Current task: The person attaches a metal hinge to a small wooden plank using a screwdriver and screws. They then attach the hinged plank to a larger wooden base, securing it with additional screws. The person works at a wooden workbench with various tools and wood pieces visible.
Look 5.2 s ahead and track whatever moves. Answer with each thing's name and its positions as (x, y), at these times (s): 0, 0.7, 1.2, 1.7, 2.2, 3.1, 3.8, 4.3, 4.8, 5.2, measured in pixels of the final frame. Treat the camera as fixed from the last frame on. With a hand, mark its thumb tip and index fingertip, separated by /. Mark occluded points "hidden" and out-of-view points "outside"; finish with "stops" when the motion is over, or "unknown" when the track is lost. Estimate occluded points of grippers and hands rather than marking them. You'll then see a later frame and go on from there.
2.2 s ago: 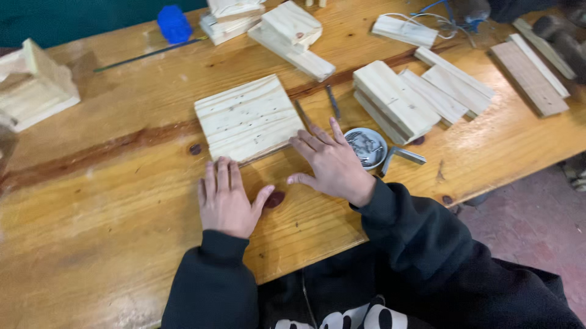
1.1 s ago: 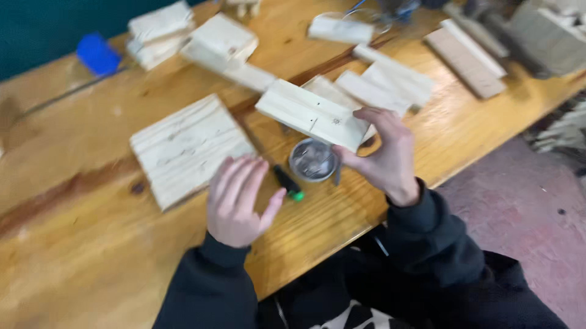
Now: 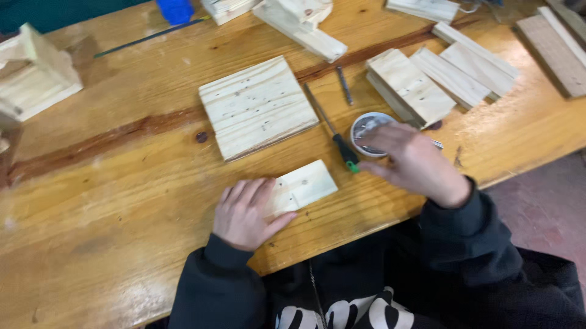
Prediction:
small wooden plank with pilot holes: (293, 191) (294, 187) (294, 187) (289, 204) (297, 204) stops
metal L-shaped bracket: hidden (414, 139) (423, 141) (305, 189) (304, 193) (295, 197) (298, 198) (300, 197) (290, 201) (291, 200)
left hand: (294, 217)/(275, 183) (296, 212)/(277, 181) (294, 208)/(280, 182) (296, 217)/(276, 191) (293, 211)/(285, 192) (281, 210)/(282, 205) (281, 198)/(273, 207) (280, 193)/(272, 213) (294, 207)/(290, 192) (286, 202)/(292, 201)
right hand: (355, 171)/(355, 145) (435, 145)/(438, 145) (440, 132)/(432, 132) (322, 172)/(321, 176) (313, 191)/(311, 178) (308, 197)/(302, 188) (379, 143)/(377, 137) (377, 139)/(378, 145) (302, 198)/(303, 204) (291, 201)/(292, 206)

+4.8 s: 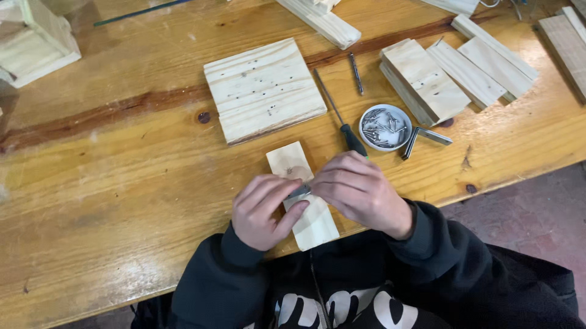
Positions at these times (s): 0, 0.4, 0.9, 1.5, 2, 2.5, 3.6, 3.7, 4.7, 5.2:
left hand: (304, 197)/(300, 182) (295, 192)/(301, 191) (295, 190)/(297, 190) (293, 192)/(289, 191) (294, 192)/(290, 190) (296, 192)/(290, 191) (295, 191)/(289, 191) (295, 192)/(290, 190) (294, 192)/(290, 191) (300, 189)/(297, 186)
right hand: (313, 189)/(313, 195) (302, 192)/(303, 197) (299, 187)/(296, 189) (307, 178)/(307, 177) (309, 183)/(303, 171) (306, 186)/(301, 180) (303, 190)/(294, 174) (305, 191)/(291, 172) (304, 188)/(294, 170) (341, 148)/(351, 139)

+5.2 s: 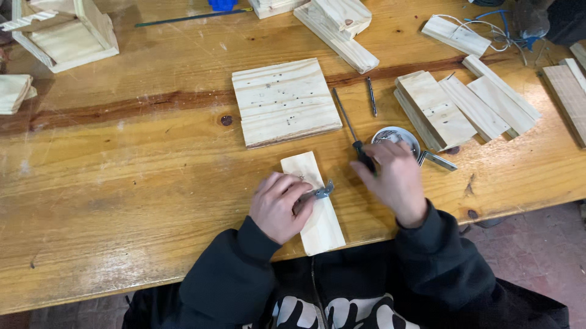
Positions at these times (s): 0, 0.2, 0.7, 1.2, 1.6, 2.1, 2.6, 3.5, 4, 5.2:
black and green screwdriver: (355, 139) (355, 139) (402, 132) (381, 161) (373, 159) (359, 159) (357, 155) (360, 153) stops
left hand: (313, 196)/(309, 193) (318, 202)/(316, 188) (317, 197)/(314, 186) (324, 194)/(319, 185) (326, 194)/(322, 186) (326, 194)/(322, 188) (326, 194)/(322, 188) (323, 196)/(320, 189) (321, 196)/(321, 188) (318, 197)/(319, 188)
right hand: (355, 161)/(365, 154) (353, 167)/(364, 149) (415, 140)/(457, 120) (409, 155)/(452, 99) (394, 150)/(431, 99) (360, 160)/(408, 111) (360, 153)/(401, 111) (371, 148)/(407, 105) (361, 142)/(402, 102) (363, 139)/(401, 97)

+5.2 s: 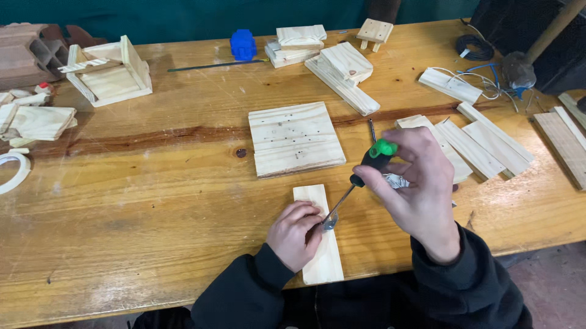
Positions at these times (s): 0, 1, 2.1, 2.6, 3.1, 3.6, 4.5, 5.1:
black and green screwdriver: (357, 180) (356, 184) (351, 185) (349, 189) (346, 192) (340, 189) (340, 191) (349, 189)
left hand: (322, 226)/(323, 217) (323, 225)/(323, 217) (323, 225)/(324, 218) (325, 239)/(319, 213) stops
right hand: (361, 171)/(392, 137) (353, 175)/(386, 146) (354, 178)/(384, 147) (357, 180)/(385, 153) (353, 187)/(374, 154) (343, 186)/(364, 153) (331, 182)/(356, 157) (342, 163)/(380, 145)

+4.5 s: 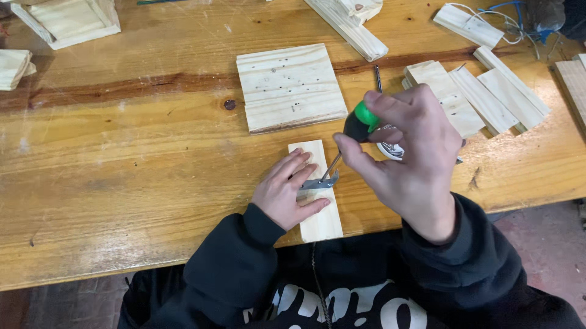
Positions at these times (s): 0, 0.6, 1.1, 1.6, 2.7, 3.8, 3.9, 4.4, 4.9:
metal L-shaped bracket: (319, 184) (319, 184) (318, 185) (318, 182) (323, 184) (324, 184) (323, 184) (310, 191) (308, 190)
black and green screwdriver: (346, 146) (357, 144) (360, 143) (424, 108) (365, 147) stops
small metal screw: hidden hidden hidden hidden hidden (384, 152) (354, 169) (306, 186) (305, 186)
left hand: (328, 202)/(316, 168) (327, 200)/(316, 167) (328, 201)/(315, 169) (320, 205)/(305, 167) (325, 204)/(313, 180) (323, 205)/(303, 187) stops
right hand: (338, 136)/(372, 104) (351, 112)/(404, 88) (355, 119)/(401, 89) (443, 114)/(511, 100) (403, 149)/(419, 147) (386, 148)/(386, 147) (356, 166)/(359, 168) (309, 184)/(311, 185) (309, 189)/(312, 186)

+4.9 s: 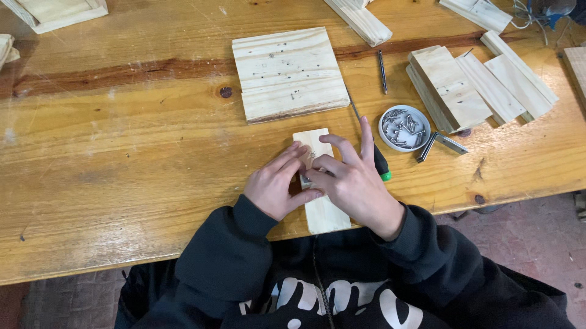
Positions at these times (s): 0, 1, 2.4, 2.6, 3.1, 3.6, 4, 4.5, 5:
metal L-shaped bracket: (308, 180) hidden (325, 174) stops
black and green screwdriver: (365, 136) (365, 136) (416, 119) (381, 137) (361, 138) (348, 141) (353, 146) (360, 142) (378, 138)
left hand: (320, 196)/(302, 177) (317, 195)/(301, 178) (319, 185)/(314, 163) (317, 184)/(313, 163) (317, 184)/(313, 165) (317, 184)/(313, 163) (317, 184)/(314, 162) (317, 184)/(313, 163) (316, 183)/(309, 163)
right hand: (310, 179)/(312, 177) (301, 181)/(314, 175) (452, 104)/(534, 69) (412, 131)/(459, 76) (381, 131)/(415, 80) (355, 132)/(391, 86) (375, 139)/(401, 101) (377, 138)/(422, 107) (382, 138)/(440, 93)

